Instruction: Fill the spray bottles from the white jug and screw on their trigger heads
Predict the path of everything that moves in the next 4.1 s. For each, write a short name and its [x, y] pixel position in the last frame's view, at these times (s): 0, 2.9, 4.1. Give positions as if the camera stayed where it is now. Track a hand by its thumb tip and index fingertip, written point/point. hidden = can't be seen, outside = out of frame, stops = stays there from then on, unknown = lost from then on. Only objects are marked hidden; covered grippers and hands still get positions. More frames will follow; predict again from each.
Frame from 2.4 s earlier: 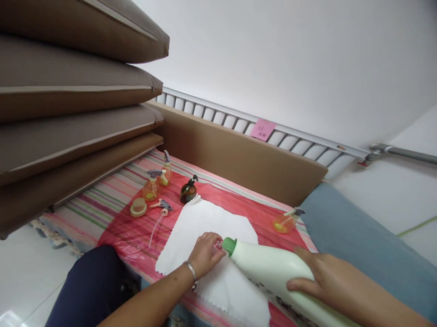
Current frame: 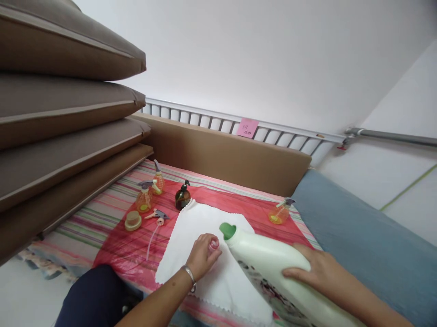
pink spray bottle: [212, 247] [201, 247] [201, 248]
grey and pink trigger head: [158, 215] [220, 173] [218, 239]
left hand: [219, 250]/[219, 243] [202, 268]/[201, 233] [202, 269]/[202, 233]

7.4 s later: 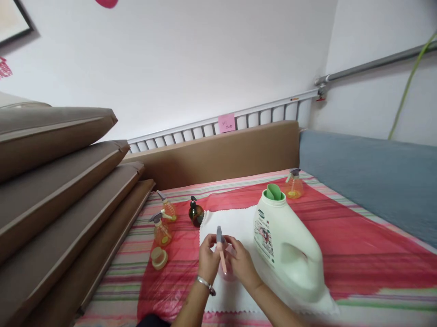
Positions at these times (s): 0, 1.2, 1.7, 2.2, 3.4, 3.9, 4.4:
pink spray bottle: [224, 262] [227, 260] [224, 256] [225, 273] [218, 258] [218, 262] [218, 257]
grey and pink trigger head: [220, 242] [216, 235] [199, 224] [197, 222] hidden hidden [171, 227]
left hand: [223, 243]/[222, 242] [227, 247]/[224, 243] [209, 229]/[207, 225] [211, 229]/[214, 228] unknown
right hand: [225, 250]/[222, 239] [222, 270]/[230, 241] [222, 261]/[229, 235] [238, 263]/[227, 242] [226, 281]/[230, 244] [235, 249]/[215, 258] [230, 271]/[232, 242]

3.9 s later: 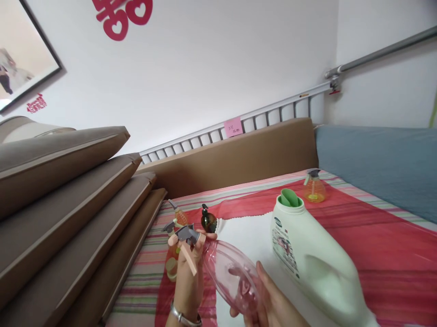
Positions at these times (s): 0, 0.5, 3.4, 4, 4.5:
pink spray bottle: [234, 276] [233, 270] [241, 296] [242, 292] [246, 294]
grey and pink trigger head: hidden [183, 238] [194, 248] stops
right hand: [250, 262]/[230, 271] [246, 286]/[247, 254] [249, 271]/[232, 282] [264, 278]/[237, 279] [259, 278]/[238, 302]

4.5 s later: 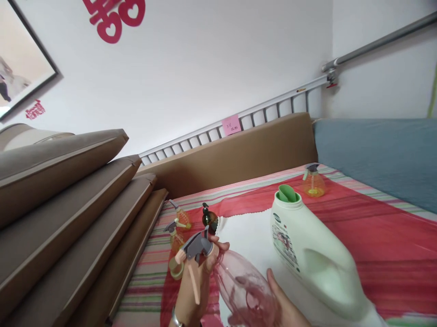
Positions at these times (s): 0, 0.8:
right hand: [258, 272]/[239, 297] [253, 275]/[240, 286]

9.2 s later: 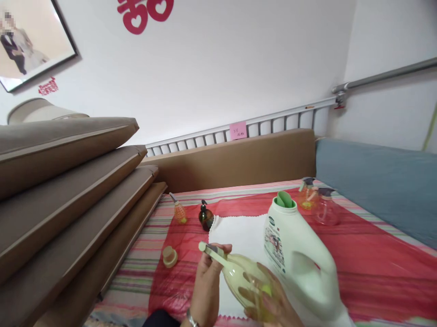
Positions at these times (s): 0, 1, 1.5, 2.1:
grey and yellow trigger head: [212, 252] [175, 248] [187, 246] [197, 244]
left hand: [222, 256]/[224, 247] [199, 241]/[193, 233] unknown

